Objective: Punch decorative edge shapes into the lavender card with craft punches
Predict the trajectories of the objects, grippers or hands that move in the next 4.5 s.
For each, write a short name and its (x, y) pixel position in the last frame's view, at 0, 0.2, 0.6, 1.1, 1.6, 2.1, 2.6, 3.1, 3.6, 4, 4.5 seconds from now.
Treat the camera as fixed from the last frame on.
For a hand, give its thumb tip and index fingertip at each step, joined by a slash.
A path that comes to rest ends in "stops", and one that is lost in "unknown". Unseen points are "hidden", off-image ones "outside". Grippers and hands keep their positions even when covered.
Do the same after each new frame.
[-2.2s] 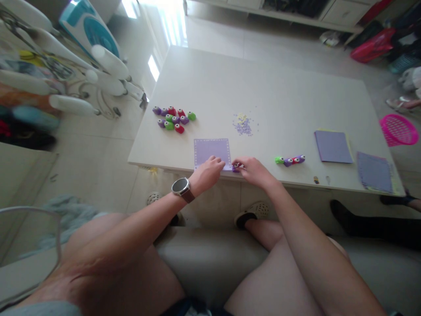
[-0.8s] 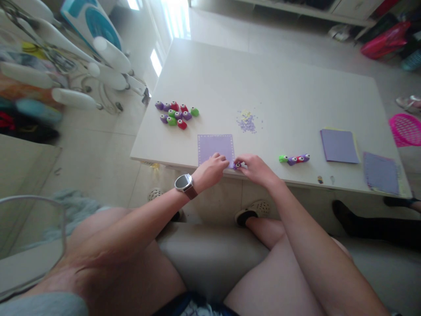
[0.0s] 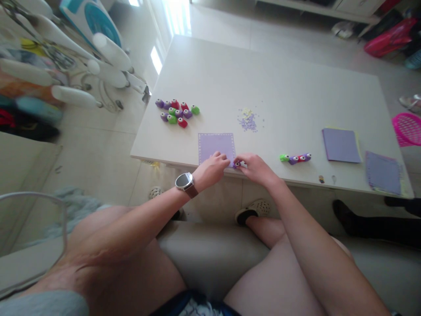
purple craft punch: (236, 163) (236, 164) (234, 164) (236, 165) (237, 164) (244, 160) (249, 161) (250, 164) (250, 164) (250, 164) (250, 160)
left hand: (220, 168)/(226, 170) (221, 168)/(226, 170) (221, 168)/(229, 166) (220, 170)/(240, 165) (219, 169)/(235, 162) (219, 169)/(228, 167) (219, 169)/(226, 169) stops
right hand: (238, 166)/(233, 167) (237, 166)/(232, 167) (236, 163)/(237, 161) (238, 163)/(241, 165) (238, 163)/(243, 166) (244, 162)/(240, 161) (249, 165)/(239, 160) (249, 157)/(249, 145) (244, 154)/(240, 149) (255, 149)/(252, 141) (249, 163)/(243, 160)

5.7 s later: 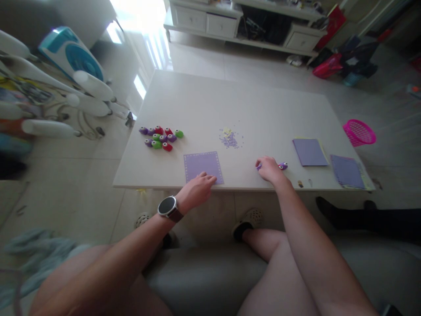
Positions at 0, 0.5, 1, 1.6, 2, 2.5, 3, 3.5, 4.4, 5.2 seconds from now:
lavender card with punched edges: (203, 168) (203, 168) (201, 169) (200, 167) (199, 169) (193, 173) stops
purple craft punch: (259, 166) (266, 164) (274, 162) stops
left hand: (207, 188)/(213, 189) (206, 188)/(213, 189) (208, 188)/(215, 188) (206, 191)/(216, 179) (207, 191)/(216, 178) (207, 185)/(213, 174) stops
right hand: (263, 168)/(255, 168) (262, 166)/(258, 163) (240, 175)/(238, 168) (217, 218)/(215, 216) (216, 215)/(214, 212) (215, 216)/(213, 214) stops

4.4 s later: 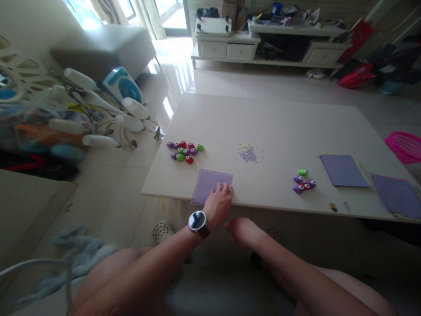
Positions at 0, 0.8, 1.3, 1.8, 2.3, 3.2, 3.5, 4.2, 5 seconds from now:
red craft punch: (189, 160) (189, 160) (189, 160) (189, 160) (189, 160) (189, 160) (189, 160) (198, 162) (233, 179)
left hand: (225, 202)/(231, 187) (225, 202)/(231, 187) (225, 200)/(231, 186) (226, 200)/(231, 187) (225, 200)/(231, 187) (208, 180)/(208, 167) (195, 174)/(194, 161) (197, 165)/(198, 165) (235, 183)/(230, 181)
right hand: (231, 235)/(226, 231) (231, 235)/(228, 233) (231, 236)/(229, 233) (231, 235)/(229, 233) (231, 235)/(229, 233) (233, 233)/(230, 234) (232, 233)/(231, 232) (225, 230)/(225, 232) (233, 185)/(226, 181)

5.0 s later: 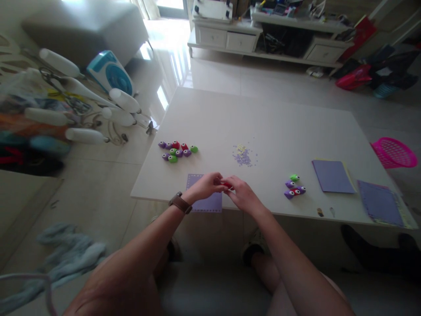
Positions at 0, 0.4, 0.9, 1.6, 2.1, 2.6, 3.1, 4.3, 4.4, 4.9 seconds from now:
lavender card with punched edges: (204, 193) (204, 193) (205, 197) (214, 200) (213, 199) (213, 199) (213, 199) (213, 203) (213, 203) (216, 206)
red craft punch: (226, 184) (233, 189) (234, 187) (237, 184) (235, 184) (235, 184) (235, 184) (233, 188) stops
left hand: (229, 189)/(224, 186) (210, 183)/(213, 174) (209, 189)/(213, 181) (221, 184)/(222, 183) (221, 183)/(222, 184) (220, 182)/(223, 182) (220, 183)/(223, 183) (221, 186)/(225, 185) (221, 187)/(225, 187) (222, 188)/(223, 190)
right hand: (226, 190)/(219, 186) (230, 196)/(228, 189) (236, 189)/(227, 188) (238, 187)/(233, 185) (237, 187)/(232, 186) (238, 188)/(231, 186) (237, 188)/(231, 186) (236, 190)/(230, 191) stops

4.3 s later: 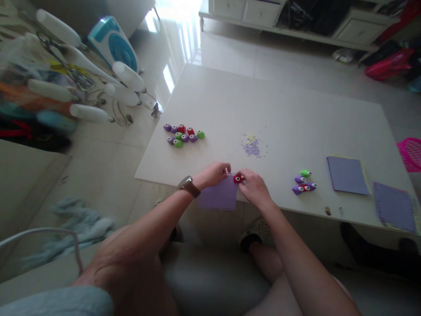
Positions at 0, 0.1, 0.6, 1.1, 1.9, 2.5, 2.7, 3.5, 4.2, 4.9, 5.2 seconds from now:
red craft punch: (239, 178) (238, 179) (238, 178) (237, 179) (236, 178) (236, 179) (237, 178) (242, 177) (251, 178) stops
left hand: (227, 175)/(230, 175) (226, 176)/(231, 176) (227, 178)/(228, 180) (228, 177)/(229, 180) (230, 180)/(229, 179) (239, 176)/(229, 178) (240, 176)/(229, 177) (228, 179)/(228, 179) stops
right hand: (242, 181)/(236, 181) (241, 181)/(235, 182) (241, 181)/(235, 181) (238, 180)/(237, 176) (236, 178)/(237, 178) (235, 178)/(241, 178) (234, 178)/(242, 180) (243, 177)/(245, 174) (252, 179)/(247, 176) (250, 178)/(248, 165) (248, 179)/(243, 175)

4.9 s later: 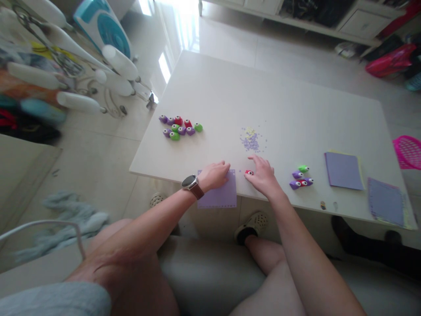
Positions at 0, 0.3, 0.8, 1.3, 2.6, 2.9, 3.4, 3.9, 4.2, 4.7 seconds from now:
red craft punch: (249, 173) (249, 173) (249, 173) (253, 172) (291, 171) stops
green craft punch: (174, 136) (174, 136) (174, 136) (174, 136) (174, 136) (187, 142) (208, 152) (230, 162) (237, 168) (243, 170)
left hand: (225, 177)/(226, 174) (225, 177)/(226, 174) (225, 177)/(226, 174) (225, 177)/(226, 174) (194, 148)/(188, 138) (188, 146)/(181, 134) (184, 146)/(187, 142) (230, 167)/(233, 162) (238, 172)/(235, 164) (216, 166)/(221, 155)
right hand: (248, 173)/(246, 160) (246, 174)/(241, 170) (246, 172)/(245, 158) (252, 172)/(248, 174) (252, 171)/(252, 168) (252, 172)/(252, 168) (251, 172)/(251, 169) (241, 171)/(238, 162) (238, 172)/(232, 163) (244, 173)/(237, 170)

